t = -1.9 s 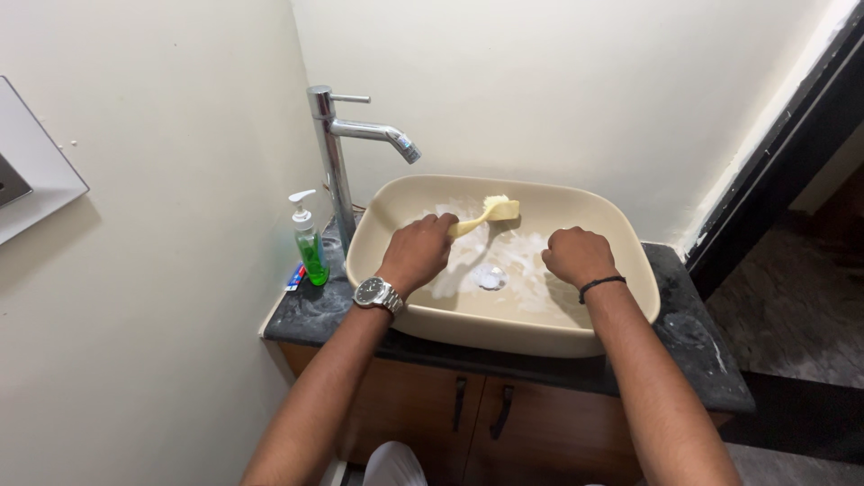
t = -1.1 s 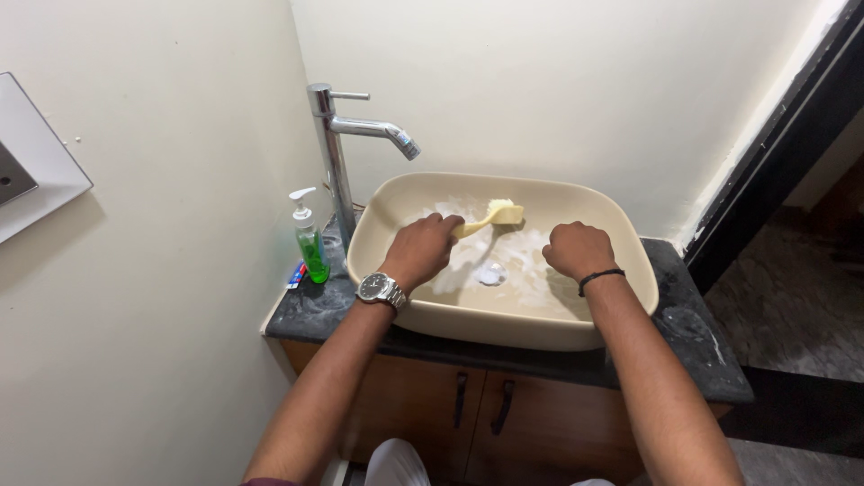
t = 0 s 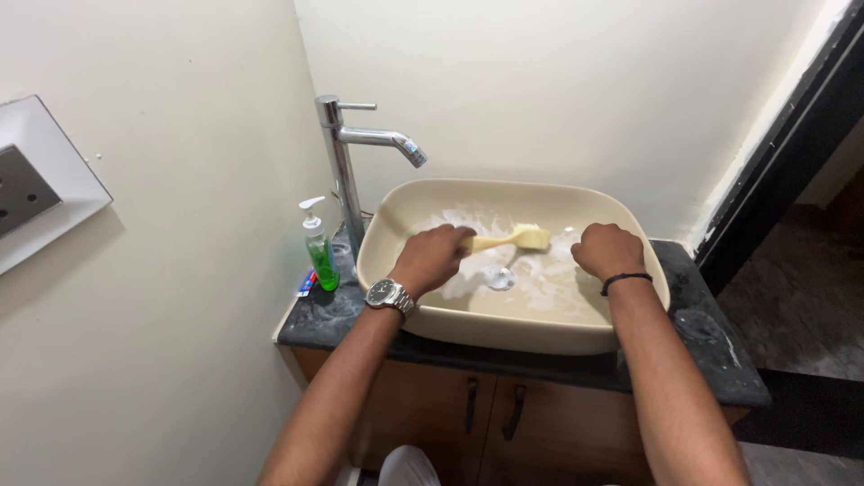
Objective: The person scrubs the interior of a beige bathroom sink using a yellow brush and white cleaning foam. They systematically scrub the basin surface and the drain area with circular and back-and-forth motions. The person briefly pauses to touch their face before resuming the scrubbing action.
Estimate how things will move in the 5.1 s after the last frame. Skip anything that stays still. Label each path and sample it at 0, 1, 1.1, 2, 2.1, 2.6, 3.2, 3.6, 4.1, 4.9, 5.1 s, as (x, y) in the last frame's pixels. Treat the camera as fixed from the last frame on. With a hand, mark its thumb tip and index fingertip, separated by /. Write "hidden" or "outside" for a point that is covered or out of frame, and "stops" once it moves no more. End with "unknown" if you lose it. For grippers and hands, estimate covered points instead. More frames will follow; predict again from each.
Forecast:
yellow scrub brush: (510, 239) (485, 228) (501, 240) (502, 237) (513, 242) (512, 228) (501, 221) (521, 235) (519, 229) (535, 233) (530, 233)
left hand: (461, 251)/(470, 236) (466, 242)/(446, 241) (472, 246)/(455, 241) (485, 255)/(460, 255) (488, 257)/(462, 255) (481, 240)/(456, 240) (478, 238)/(454, 238) (476, 245)/(468, 240) (474, 232)/(469, 229) stops
right hand: (582, 249)/(590, 252) (580, 248)/(587, 250) (577, 248)/(585, 249) (587, 233)/(596, 241) (587, 231)/(597, 244) (589, 229)/(601, 240) stops

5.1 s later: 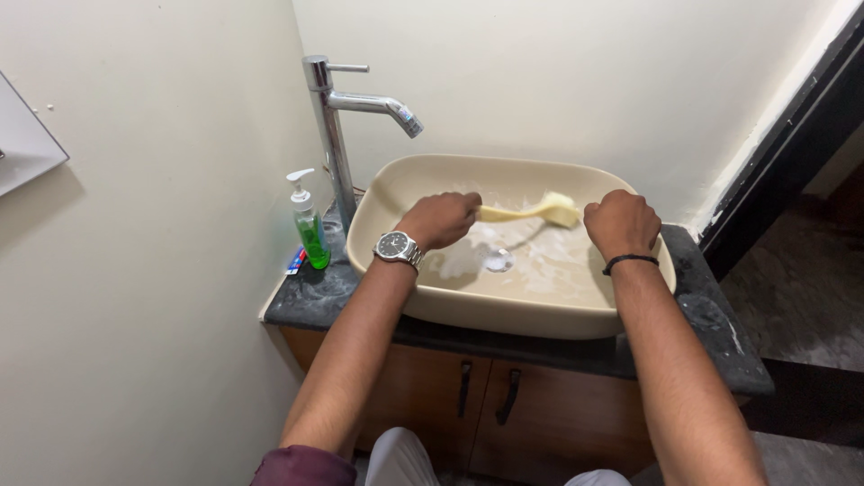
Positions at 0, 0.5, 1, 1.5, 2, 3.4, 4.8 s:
yellow scrub brush: (533, 212) (528, 202) (536, 220) (509, 198) (515, 213) (504, 211) (530, 205)
left hand: (473, 211)/(473, 210) (472, 205)/(467, 204) (488, 216)/(468, 219) (481, 201)/(459, 205) (485, 207)/(453, 213) (482, 215)/(446, 220) (470, 212)/(476, 207)

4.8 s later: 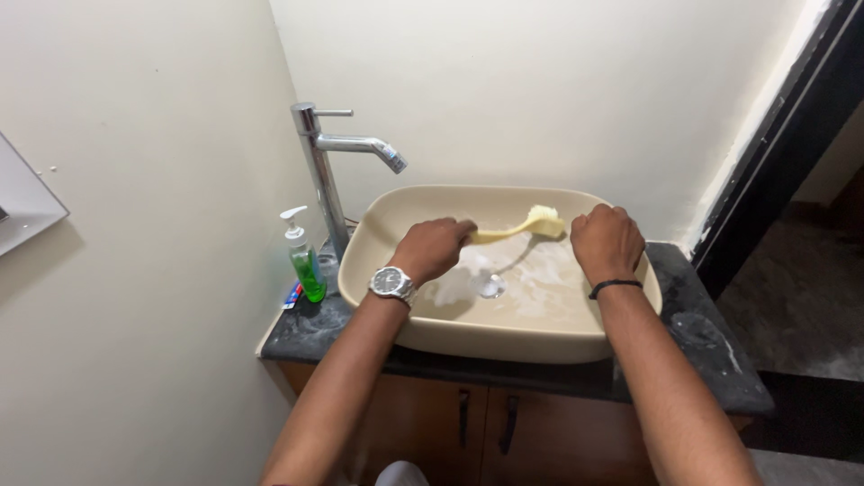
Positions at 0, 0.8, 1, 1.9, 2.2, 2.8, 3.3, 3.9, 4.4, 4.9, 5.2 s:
yellow scrub brush: (521, 228) (537, 260) (515, 221) (516, 243) (532, 280) (515, 259) (524, 274) (493, 241) (483, 238) (485, 239) (524, 270)
left hand: (463, 238)/(470, 232) (469, 239)/(468, 239) (460, 226)/(456, 226) (480, 240)/(464, 240) (495, 263)/(472, 251) (483, 243)/(459, 244) (488, 249)/(454, 254) (473, 232)/(449, 237) (464, 232)/(439, 235) (466, 231)/(438, 238) (491, 255)/(472, 252)
right hand: (582, 218)/(593, 228) (582, 191)/(612, 174) (581, 191)/(610, 175) (581, 190)/(595, 190) (582, 190)/(593, 199) (586, 189)/(594, 209) (582, 192)/(586, 225) stops

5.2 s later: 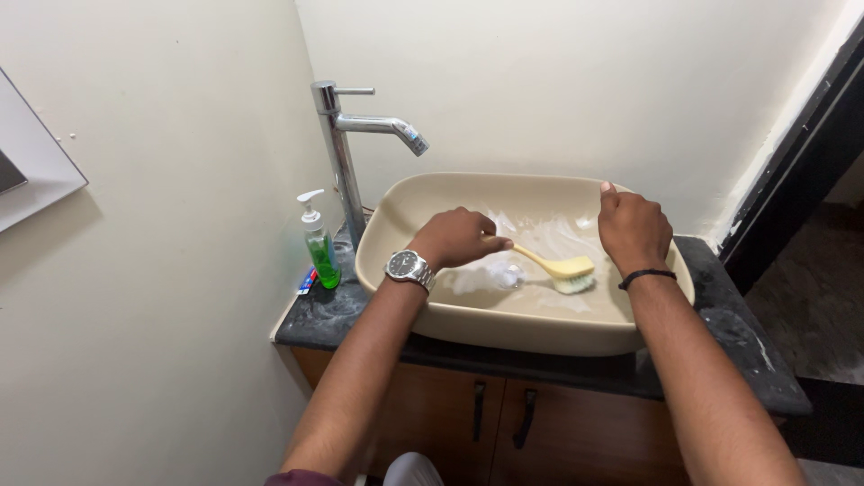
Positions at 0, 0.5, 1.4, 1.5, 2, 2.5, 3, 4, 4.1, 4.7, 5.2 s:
yellow scrub brush: (543, 262) (530, 250) (511, 224) (528, 233) (505, 223) (511, 238) (469, 219) (424, 230) (413, 238) (432, 219) (438, 208)
left hand: (509, 245)/(489, 241) (499, 239)/(479, 237) (472, 231)/(474, 227) (483, 232)/(484, 230) (477, 228)/(476, 230) (488, 230)/(477, 230) (451, 216)/(438, 217) (401, 221)/(395, 225) (388, 231)/(377, 232) (413, 199)/(411, 206) (418, 200)/(414, 206)
right hand: (606, 185)/(610, 218) (608, 204)/(613, 213) (604, 215)/(606, 222) (602, 214)/(605, 223) (604, 215)/(607, 224) (606, 216)/(608, 223) (606, 216)/(610, 223) (599, 220)/(600, 229) (597, 220)/(600, 230) (595, 221)/(597, 232) (590, 224)/(594, 233)

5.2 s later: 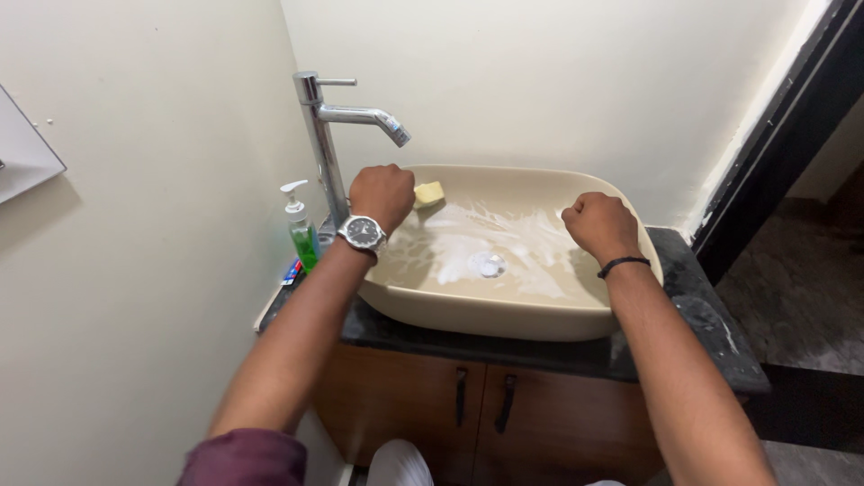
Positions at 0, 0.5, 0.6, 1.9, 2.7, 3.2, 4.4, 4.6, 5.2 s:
yellow scrub brush: (421, 196) (411, 225) (418, 205) (445, 213) (435, 211) (428, 227) (482, 246) (497, 246) (529, 258)
left hand: (401, 187)/(398, 193) (394, 195)/(392, 201) (397, 199)/(392, 199) (427, 203)/(425, 207) (419, 216)/(409, 214) (412, 226)/(401, 219) (462, 238)/(448, 242) (477, 239)/(468, 235) (511, 248)/(492, 244)

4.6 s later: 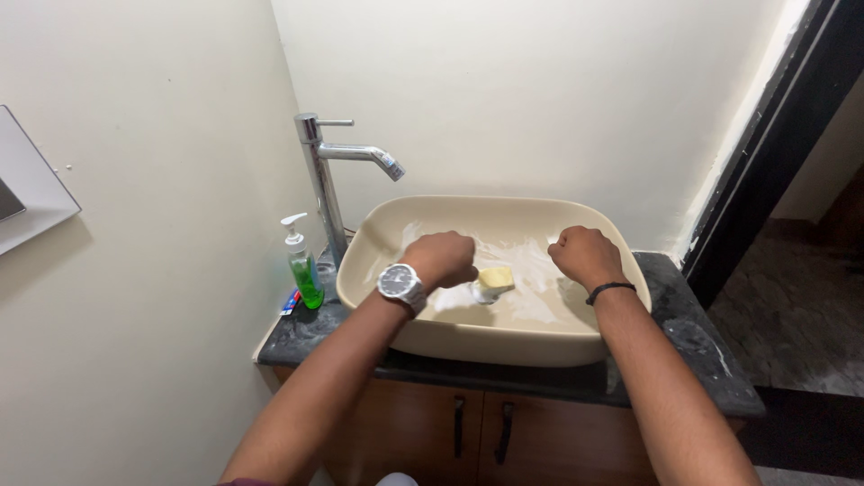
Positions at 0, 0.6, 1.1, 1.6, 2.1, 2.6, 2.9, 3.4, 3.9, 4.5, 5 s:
yellow scrub brush: (486, 277) (517, 288) (544, 285) (546, 263) (556, 283) (551, 261) (557, 256) (554, 272) (554, 249) (532, 235) (533, 235)
left hand: (467, 271)/(458, 268) (499, 278)/(482, 275) (522, 282)/(505, 286) (535, 271)/(520, 274) (542, 273)/(523, 277) (538, 257)/(528, 258) (545, 254)/(526, 264) (532, 260)/(525, 271) (538, 265)/(538, 253) (506, 250)/(507, 251) (511, 249)/(510, 242)
right hand: (559, 252)/(561, 257) (559, 247)/(564, 255) (573, 226)/(578, 234) (577, 221)/(582, 226) (580, 218)/(583, 228) (577, 218)/(582, 225) (577, 219)/(580, 228) stops

